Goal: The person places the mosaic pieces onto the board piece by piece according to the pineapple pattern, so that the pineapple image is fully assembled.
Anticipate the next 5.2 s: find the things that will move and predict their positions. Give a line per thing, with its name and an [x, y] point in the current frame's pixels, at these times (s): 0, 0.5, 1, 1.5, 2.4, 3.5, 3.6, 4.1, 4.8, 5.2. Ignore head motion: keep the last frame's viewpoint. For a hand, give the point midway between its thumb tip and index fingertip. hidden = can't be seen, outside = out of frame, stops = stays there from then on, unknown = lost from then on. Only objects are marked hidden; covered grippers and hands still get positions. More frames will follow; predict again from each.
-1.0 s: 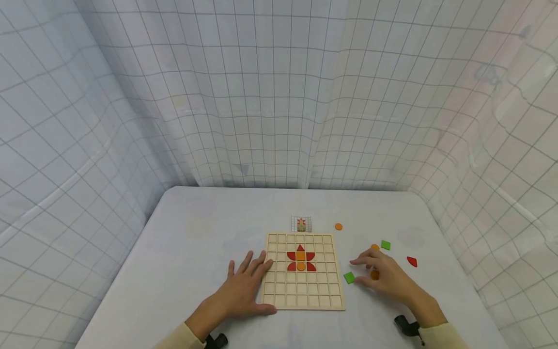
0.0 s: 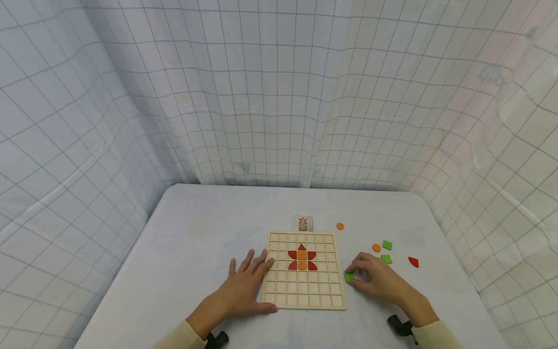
green square mosaic piece: [350, 277] [343, 274] [332, 271] [318, 273] [305, 276] stops
right hand: [339, 279] [331, 275] [321, 273] [307, 274] [294, 278] [293, 277] [293, 278] [298, 276] [315, 274] [325, 274]

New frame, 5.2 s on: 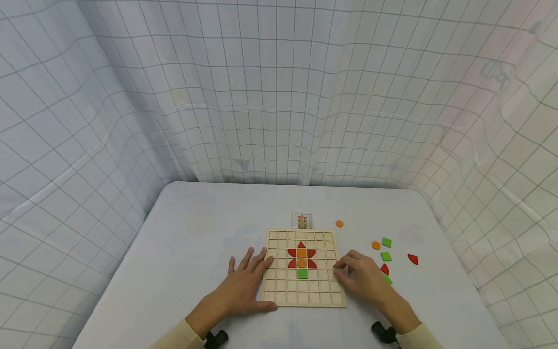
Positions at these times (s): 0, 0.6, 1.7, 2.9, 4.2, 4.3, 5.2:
orange round mosaic piece: [376, 245] [376, 245] [376, 245] [377, 244] [328, 268] [322, 272] [313, 273]
right hand: [325, 272] [339, 271] [357, 270] [369, 252] [318, 269] [312, 271] [302, 274]

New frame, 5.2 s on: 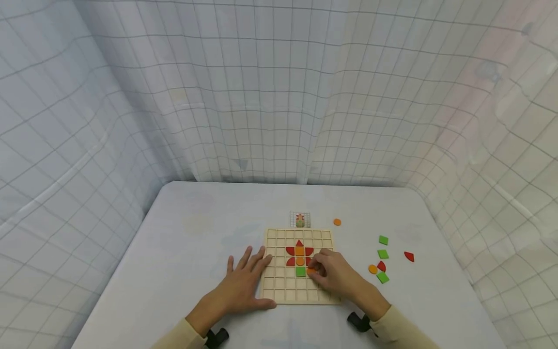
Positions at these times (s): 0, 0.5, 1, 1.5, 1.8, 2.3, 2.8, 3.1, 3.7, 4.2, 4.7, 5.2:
orange round mosaic piece: [337, 222] [337, 222] [337, 222] [337, 222] [337, 222] [337, 223] [337, 225] [337, 226] [333, 229] [314, 245] [298, 264] [291, 273]
right hand: [300, 272] [301, 272] [308, 261] [323, 238] [327, 225] [327, 223] [327, 224] [327, 225] [321, 231] [304, 246] [288, 265] [281, 274]

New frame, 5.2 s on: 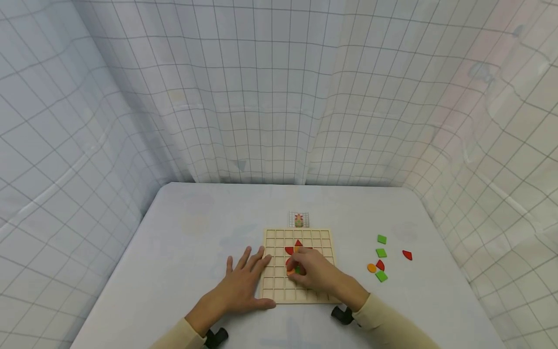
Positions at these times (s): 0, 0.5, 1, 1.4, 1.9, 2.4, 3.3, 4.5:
right hand: [280, 274] [280, 275] [280, 274] [280, 274] [286, 271] [296, 270] [322, 265] [364, 270]

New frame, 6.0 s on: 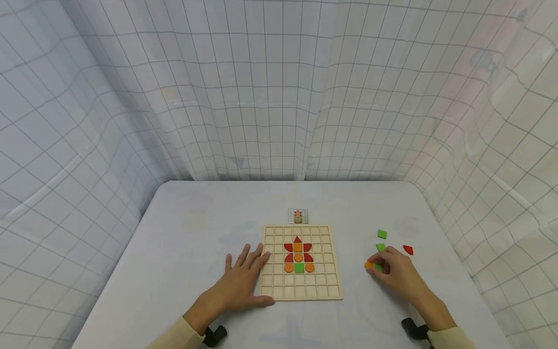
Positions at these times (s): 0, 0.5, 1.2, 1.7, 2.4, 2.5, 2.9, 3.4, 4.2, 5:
orange round mosaic piece: [369, 266] [345, 265] [312, 276] [303, 280] stops
right hand: [359, 267] [335, 267] [302, 276] [293, 282] [290, 282] [290, 282] [289, 281] [289, 281] [338, 263] [367, 250]

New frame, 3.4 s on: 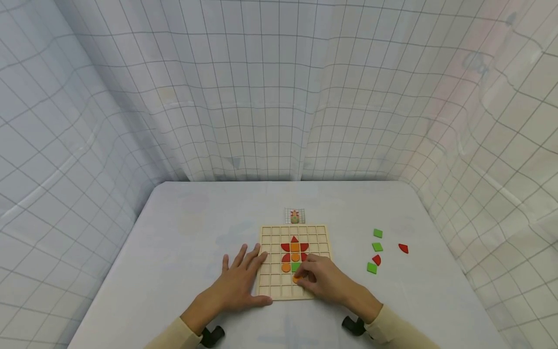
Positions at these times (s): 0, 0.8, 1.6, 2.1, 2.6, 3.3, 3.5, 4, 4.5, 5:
green square mosaic piece: [378, 247] [378, 247] [376, 247] [366, 247] [343, 255] [318, 275] [312, 282] [308, 281] stops
right hand: [286, 280] [335, 262] [363, 249] [355, 249] [334, 256] [307, 277] [303, 283] [299, 285] [298, 285] [316, 266]

